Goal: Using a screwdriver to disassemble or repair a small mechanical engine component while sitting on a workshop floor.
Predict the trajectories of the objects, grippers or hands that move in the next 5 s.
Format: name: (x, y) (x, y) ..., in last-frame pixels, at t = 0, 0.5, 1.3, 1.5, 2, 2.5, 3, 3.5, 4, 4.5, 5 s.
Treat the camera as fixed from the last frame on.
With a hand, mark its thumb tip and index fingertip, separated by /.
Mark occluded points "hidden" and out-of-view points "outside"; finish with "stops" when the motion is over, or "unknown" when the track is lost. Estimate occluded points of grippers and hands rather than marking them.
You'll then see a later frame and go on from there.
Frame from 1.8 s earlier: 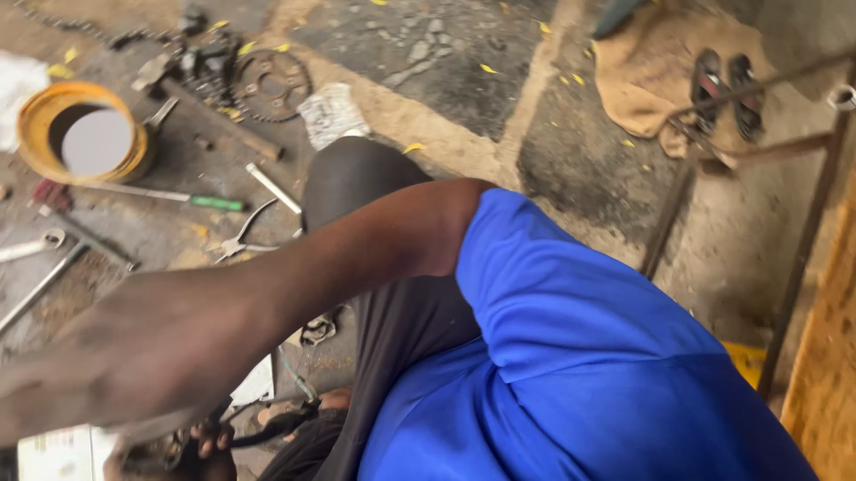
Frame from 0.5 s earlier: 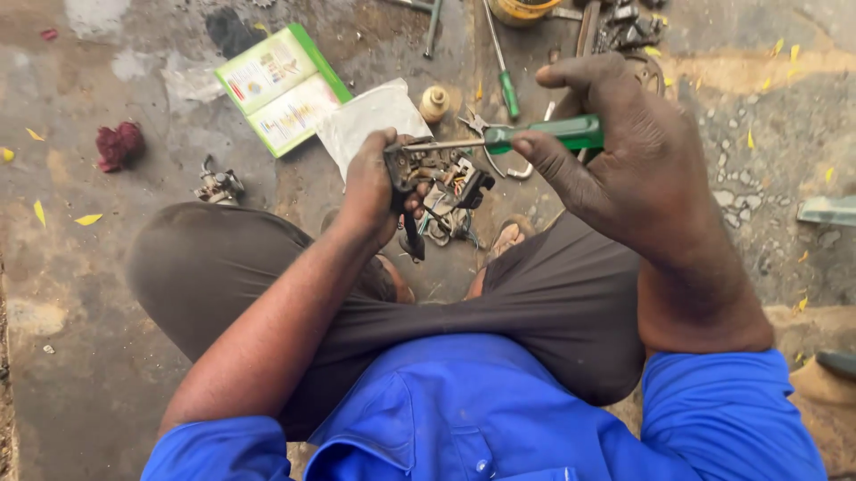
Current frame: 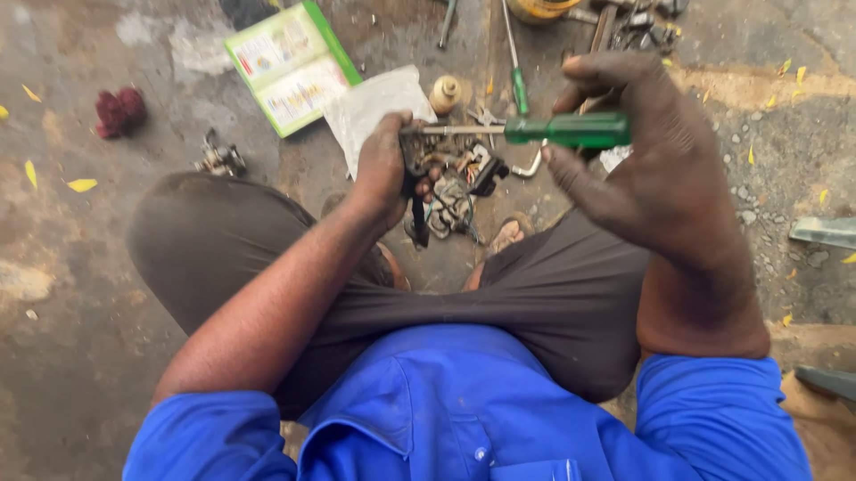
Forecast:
green-handled screwdriver: (524, 131) (646, 130) (472, 156) (472, 153) (465, 152) (474, 140) (482, 138) (484, 137) (479, 140) (544, 104) (511, 150)
black switch housing with wires: (439, 163) (453, 169) (443, 175) (443, 174) (442, 163) (446, 158) (449, 156) (444, 160) (445, 160) (454, 144) (448, 160)
left hand: (401, 114)/(428, 131) (421, 118)/(446, 140) (431, 120)/(453, 156) (432, 118)/(456, 157) (419, 106)/(461, 141) (422, 106)/(464, 141) (428, 99)/(469, 135) (418, 97)/(465, 138) (423, 100)/(463, 131) (408, 89)/(453, 133) (414, 93)/(457, 144)
right hand: (546, 146)/(579, 70) (622, 128)/(667, 82) (457, 160)/(477, 150) (455, 156)/(471, 145) (453, 142)/(466, 141) (461, 141)/(465, 134) (464, 139)/(470, 131) (459, 139)/(464, 130) (459, 138)/(466, 131) (515, 112)/(530, 97) (468, 165)/(479, 136)

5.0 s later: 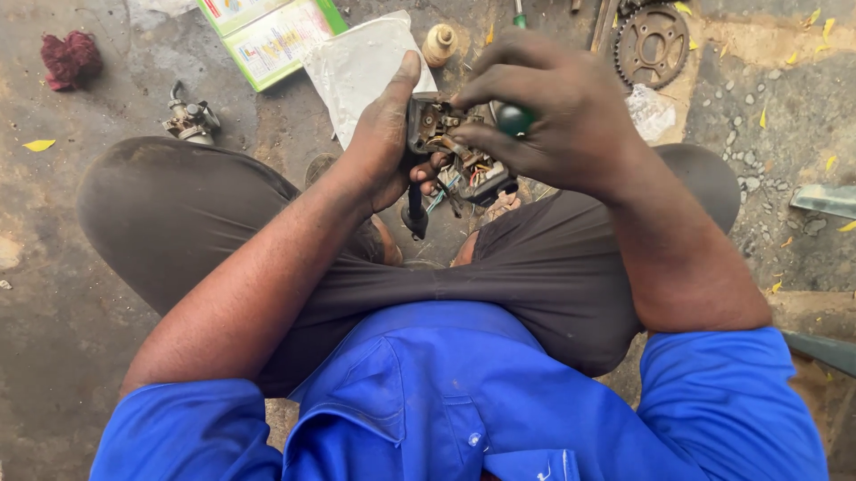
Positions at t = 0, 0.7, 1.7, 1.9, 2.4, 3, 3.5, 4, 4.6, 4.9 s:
green-handled screwdriver: (510, 119) (480, 125) hidden hidden (585, 54) (527, 51) (539, 43) (512, 63) (498, 55) (475, 75)
black switch housing with wires: (441, 131) (433, 137) (394, 69) (391, 69) (440, 113) (388, 71) (392, 64) (370, 61) (367, 58) (355, 51)
left hand: (405, 55)/(452, 114) (412, 60)/(446, 125) (331, 25)/(364, 61) (342, 23)/(370, 54) (409, 45)/(451, 82) (323, 17)/(387, 49) (326, 16)/(394, 49) (297, 18)/(364, 31) (300, 14)/(363, 32) (275, 18)/(336, 26)
right hand: (463, 136)/(475, 103) (447, 126)/(463, 114) (424, 79)/(436, 60) unknown

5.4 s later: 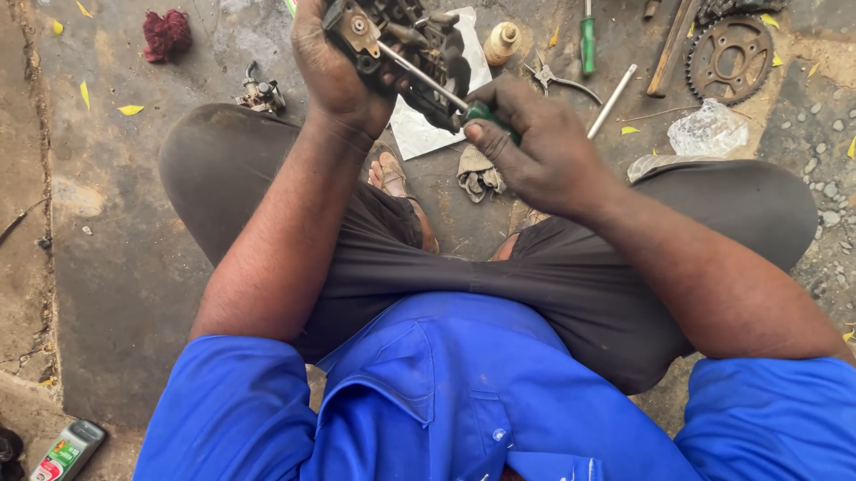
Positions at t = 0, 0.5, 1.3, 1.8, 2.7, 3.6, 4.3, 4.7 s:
green-handled screwdriver: (473, 112) (451, 123) (549, 95) (505, 94) (541, 81) (577, 78) (510, 157) (604, 127)
black switch housing with wires: (391, 37) (403, 45) (454, 61) (470, 93) (476, 71) (474, 71) (456, 66) (454, 98)
left hand: outside outside/(393, 6) (397, 15)/(444, 21) (453, 69)/(471, 40) (423, 25)/(470, 48) (439, 70)/(460, 26) (390, 2)/(454, 16) (396, 26)/(471, 65)
right hand: (470, 131)/(474, 115) (449, 139)/(459, 140) (494, 127)/(508, 81) (501, 104)/(501, 71) (532, 111)/(514, 86) (534, 96)/(523, 67) (463, 145)/(484, 119) (583, 174)/(568, 121)

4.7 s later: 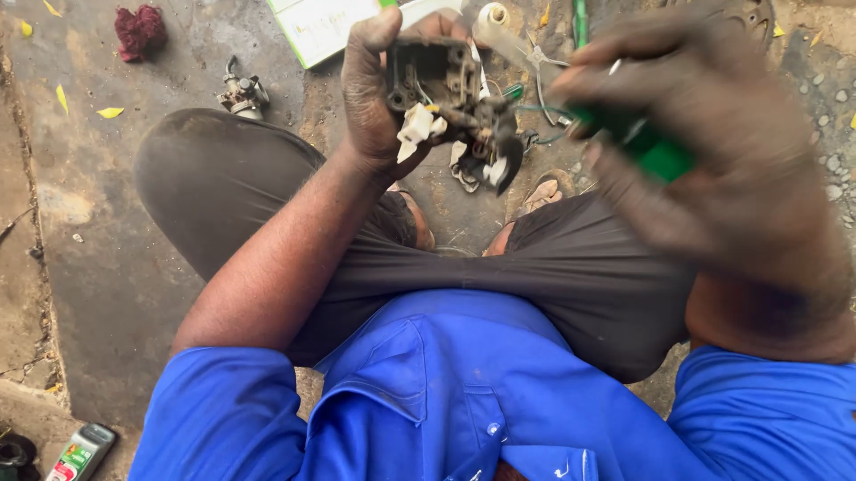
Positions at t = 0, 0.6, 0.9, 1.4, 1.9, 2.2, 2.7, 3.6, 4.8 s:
green-handled screwdriver: (602, 110) (612, 120) (571, 146) (555, 147) (551, 153) (546, 150) (519, 131) (541, 116) (488, 154)
black switch housing with wires: (441, 88) (443, 110) (456, 109) (456, 102) (452, 100) (453, 97) (450, 87) (447, 81) (447, 124)
left hand: (370, 18)/(456, 49) (399, 29)/(472, 75) (414, 37)/(475, 80) (420, 29)/(470, 74) (413, 25)/(460, 74) (413, 20)/(453, 68) (425, 13)/(432, 29) (405, 15)/(436, 49) (433, 52)/(463, 100)
right hand: (583, 162)/(560, 108) (626, 140)/(616, 87) (583, 180)/(574, 141) (566, 183)/(559, 139) (566, 185)/(556, 145) (556, 184)/(548, 145) (527, 165)/(500, 112) (556, 125)/(599, 70) (467, 195)/(514, 142)

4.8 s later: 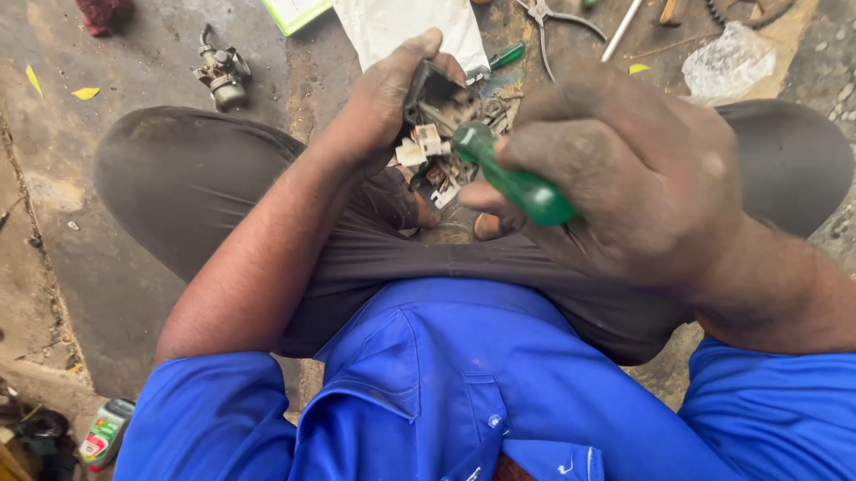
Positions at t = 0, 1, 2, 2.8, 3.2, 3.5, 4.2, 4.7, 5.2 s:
green-handled screwdriver: (484, 150) (498, 131) (521, 125) (516, 120) (540, 97) (523, 122) (543, 112) (529, 128) (532, 132)
black switch housing with wires: (441, 110) (454, 132) (459, 138) (463, 132) (463, 126) (465, 127) (468, 129) (458, 130) (458, 124)
left hand: (425, 33)/(458, 83) (457, 69)/(480, 98) (451, 71)/(476, 96) (452, 67)/(475, 114) (440, 55)/(475, 111) (441, 58)/(473, 107) (440, 51)/(478, 108) (427, 58)/(472, 100) (427, 49)/(473, 95)
right hand: (463, 193)/(513, 138) (511, 199)/(534, 114) (562, 180)/(599, 127) (557, 148)/(612, 95) (567, 157)/(647, 41) (578, 159)/(622, 95) (546, 179)/(623, 74) (564, 157)/(619, 92) (550, 176)/(607, 99)

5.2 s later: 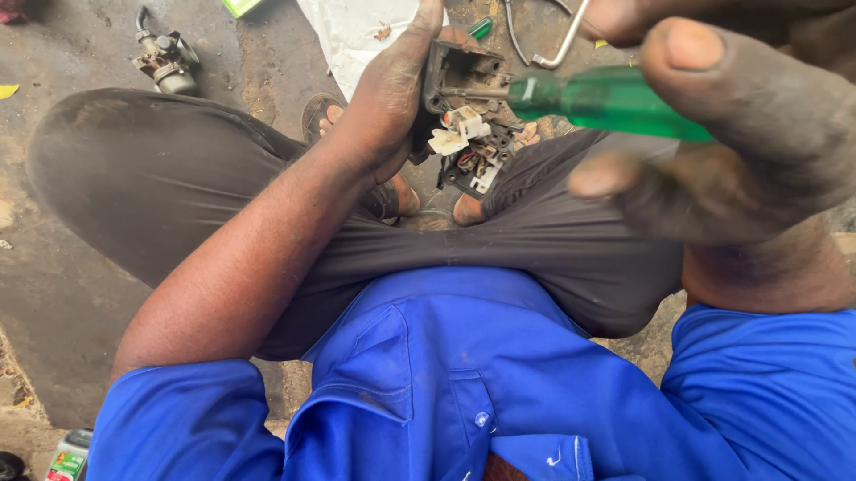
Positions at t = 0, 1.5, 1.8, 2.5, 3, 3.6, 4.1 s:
green-handled screwdriver: (562, 99) hidden hidden hidden (575, 67) (594, 49) (585, 56)
black switch housing with wires: (463, 88) (470, 31) (476, 25) (470, 39) (460, 43) (470, 46) (453, 44)
left hand: outside/(479, 55) outside outside outside/(478, 3) outside outside outside
right hand: (577, 150)/(661, 57) (489, 135)/(499, 52) (498, 100)/(505, 58) (510, 87)/(534, 62) (501, 89)/(531, 49) (513, 44)/(539, 14) (508, 63)/(531, 12)

